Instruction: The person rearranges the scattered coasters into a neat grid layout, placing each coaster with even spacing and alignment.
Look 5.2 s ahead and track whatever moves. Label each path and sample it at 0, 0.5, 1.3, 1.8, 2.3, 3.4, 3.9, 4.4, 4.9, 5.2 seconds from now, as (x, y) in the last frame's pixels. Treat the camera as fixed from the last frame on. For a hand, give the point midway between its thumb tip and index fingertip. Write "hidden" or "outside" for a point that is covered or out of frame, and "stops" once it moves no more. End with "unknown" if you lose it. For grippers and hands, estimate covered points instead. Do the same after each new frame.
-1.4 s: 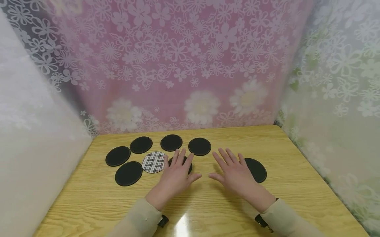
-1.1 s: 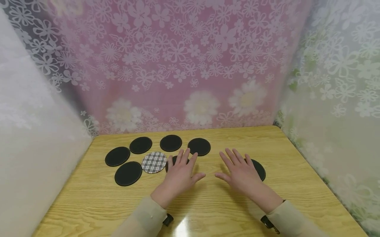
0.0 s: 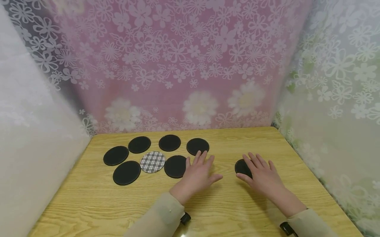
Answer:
black round coaster: (248, 170) (248, 170) (248, 170) (248, 170) (248, 170) (249, 171) (249, 169) (240, 162) stops
left hand: (222, 165) (229, 165) (236, 168) (240, 171) (241, 172) (244, 173) (243, 170) (235, 162) stops
right hand: (244, 165) (253, 167) (259, 170) (259, 174) (260, 175) (262, 175) (260, 172) (251, 165) stops

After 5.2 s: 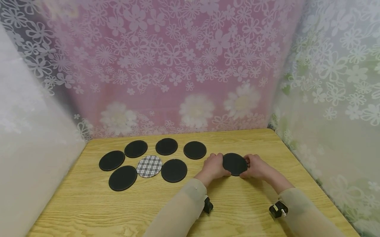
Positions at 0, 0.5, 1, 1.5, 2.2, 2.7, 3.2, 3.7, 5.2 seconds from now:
left hand: (231, 165) (230, 165) (230, 166) (231, 168) (230, 169) (224, 161) (206, 151) (197, 150) (194, 154)
right hand: (246, 167) (245, 167) (245, 167) (246, 169) (246, 169) (243, 161) (231, 150) (221, 149) (207, 153)

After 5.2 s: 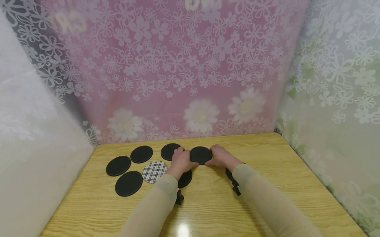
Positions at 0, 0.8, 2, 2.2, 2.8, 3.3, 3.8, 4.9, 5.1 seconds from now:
black round coaster: (201, 155) (200, 154) (214, 149) (218, 149) (226, 150) (230, 152) (232, 152) stops
left hand: (198, 158) (198, 158) (211, 153) (214, 153) (222, 153) (225, 155) (228, 153) (225, 155) (220, 156)
right hand: (211, 158) (212, 159) (225, 152) (228, 152) (237, 151) (241, 152) (245, 153) (243, 150) (239, 150)

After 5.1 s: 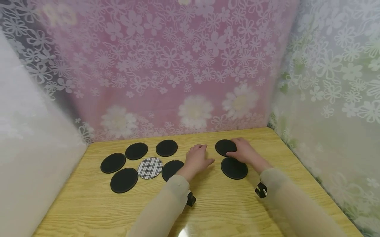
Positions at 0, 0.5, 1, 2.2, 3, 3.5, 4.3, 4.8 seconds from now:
left hand: (214, 152) (201, 155) (186, 162) (173, 173) (172, 173) (172, 174) (174, 169) (174, 167)
right hand: (233, 146) (220, 150) (206, 159) (188, 171) (187, 172) (188, 172) (189, 169) (189, 167)

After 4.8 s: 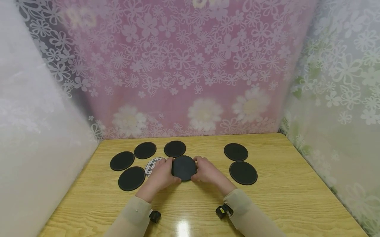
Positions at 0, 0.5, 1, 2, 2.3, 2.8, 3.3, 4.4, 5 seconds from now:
black round coaster: (185, 168) (189, 166) (199, 163) (215, 169) stops
left hand: (181, 169) (186, 167) (197, 165) (212, 170) stops
right hand: (196, 169) (201, 167) (212, 165) (227, 170) stops

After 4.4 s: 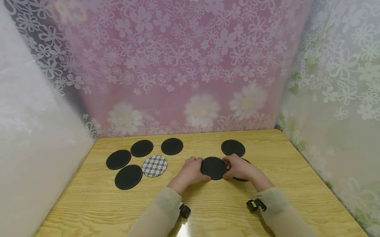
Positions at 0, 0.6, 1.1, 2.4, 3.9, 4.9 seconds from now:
left hand: (210, 169) (211, 167) (203, 162) (173, 147) (171, 149) (172, 151)
right hand: (226, 169) (226, 168) (226, 162) (198, 145) (186, 148) (185, 148)

